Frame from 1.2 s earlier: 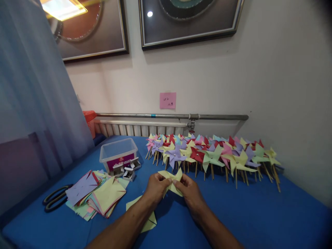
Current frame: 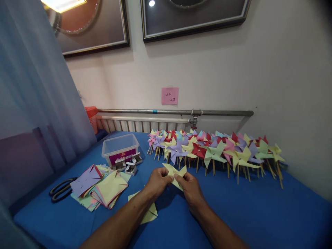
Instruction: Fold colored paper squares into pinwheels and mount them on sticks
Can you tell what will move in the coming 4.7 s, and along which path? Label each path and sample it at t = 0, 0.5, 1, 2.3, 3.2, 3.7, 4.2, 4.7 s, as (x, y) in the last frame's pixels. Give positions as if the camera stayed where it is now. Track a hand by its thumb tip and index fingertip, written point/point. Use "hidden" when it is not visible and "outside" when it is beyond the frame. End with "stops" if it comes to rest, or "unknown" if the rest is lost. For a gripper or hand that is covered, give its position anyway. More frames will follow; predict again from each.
yellow paper pinwheel: (175, 175) (182, 170) (178, 176) stops
left hand: (173, 176)/(170, 177) (151, 213)/(153, 218) (129, 168)/(130, 170) (131, 162)/(131, 166) (153, 185)/(158, 188) (156, 188)/(159, 190) (155, 185)/(159, 187) (155, 185)/(157, 189)
right hand: (173, 172)/(172, 172) (182, 168)/(181, 171) (177, 173)/(176, 173) stops

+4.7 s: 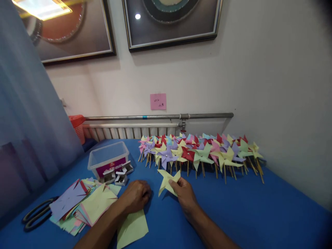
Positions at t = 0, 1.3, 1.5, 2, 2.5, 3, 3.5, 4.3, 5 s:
left hand: (146, 194)/(148, 199) (149, 191)/(149, 194) (153, 182)/(151, 184) (163, 181)/(164, 183) (163, 181)/(163, 185) (162, 182)/(162, 186) (161, 182)/(161, 187) (162, 183)/(162, 186) (162, 183)/(160, 183)

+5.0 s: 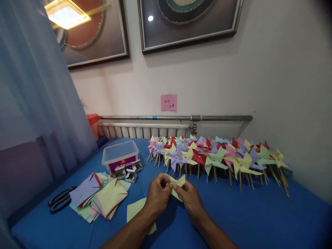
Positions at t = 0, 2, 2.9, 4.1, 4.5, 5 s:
yellow paper pinwheel: (176, 185) (171, 186) (180, 180) stops
right hand: (172, 182)/(171, 180) (172, 182)/(172, 183) (178, 179)/(180, 179) stops

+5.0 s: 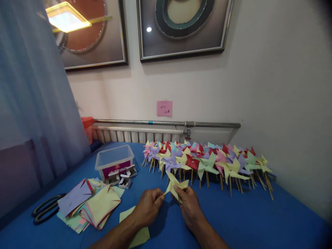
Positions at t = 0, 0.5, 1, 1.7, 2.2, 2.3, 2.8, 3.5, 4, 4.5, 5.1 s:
yellow paper pinwheel: (175, 185) (175, 185) (175, 184) (164, 176) (160, 172) (160, 171) (165, 168) (195, 165) stops
thin wooden stick: (163, 196) (163, 196) (164, 199) (159, 197) (160, 189) (161, 189) (166, 188) (194, 181) stops
left hand: (164, 195)/(163, 203) (163, 196)/(162, 204) (163, 199)/(162, 206) (164, 191)/(158, 197) (164, 188)/(160, 195) (164, 188)/(160, 195) (164, 192)/(161, 193) (160, 193)/(160, 196) (162, 195)/(162, 199) (164, 197)/(163, 200) (161, 194)/(161, 198)
right hand: (173, 183)/(176, 184) (173, 184)/(176, 183) (174, 183)/(175, 180) (175, 179)/(175, 181) (159, 198)/(162, 203) (159, 198)/(162, 203) (167, 196)/(167, 201) (195, 188)/(194, 193) (194, 186)/(193, 191) stops

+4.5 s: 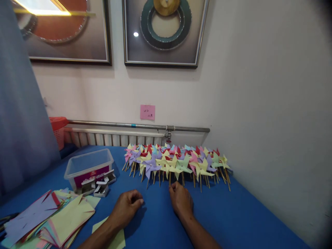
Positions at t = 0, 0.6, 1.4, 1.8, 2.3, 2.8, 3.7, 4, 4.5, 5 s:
yellow paper square with slits: (116, 238) (116, 238) (106, 236) (123, 204) (134, 201) (141, 196) (143, 198) (142, 199) (141, 195) (140, 197)
left hand: (142, 200)/(141, 203) (139, 197)/(139, 201) (116, 216)/(119, 210) (127, 190)/(124, 188) (135, 187)/(131, 187) (139, 189)/(133, 192) (134, 194)/(139, 196) (135, 193)/(139, 195) (138, 191)/(136, 194) (139, 195)/(133, 198)
right hand: (171, 185)/(170, 189) (170, 185)/(170, 189) (152, 196)/(155, 203) (147, 193)/(148, 196) (140, 190)/(135, 192) (147, 185)/(144, 185) (143, 190)/(142, 191) (142, 190)/(142, 192) (142, 192)/(142, 189) (141, 194)/(140, 190)

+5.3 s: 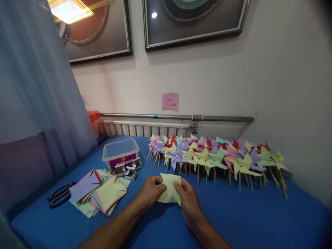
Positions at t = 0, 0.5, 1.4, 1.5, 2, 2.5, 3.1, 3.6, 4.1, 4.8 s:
yellow paper square with slits: (170, 189) (171, 192) (170, 192) (170, 192) (169, 199) (169, 198) (170, 195) stops
right hand: (172, 179)/(170, 178) (173, 180)/(176, 181) (178, 175)/(173, 180) (175, 178)/(172, 180) (166, 190)/(164, 187) (168, 189)/(164, 184) (169, 189)/(170, 185) (171, 182)/(165, 182) (170, 185)/(168, 186) (171, 182)/(170, 185)

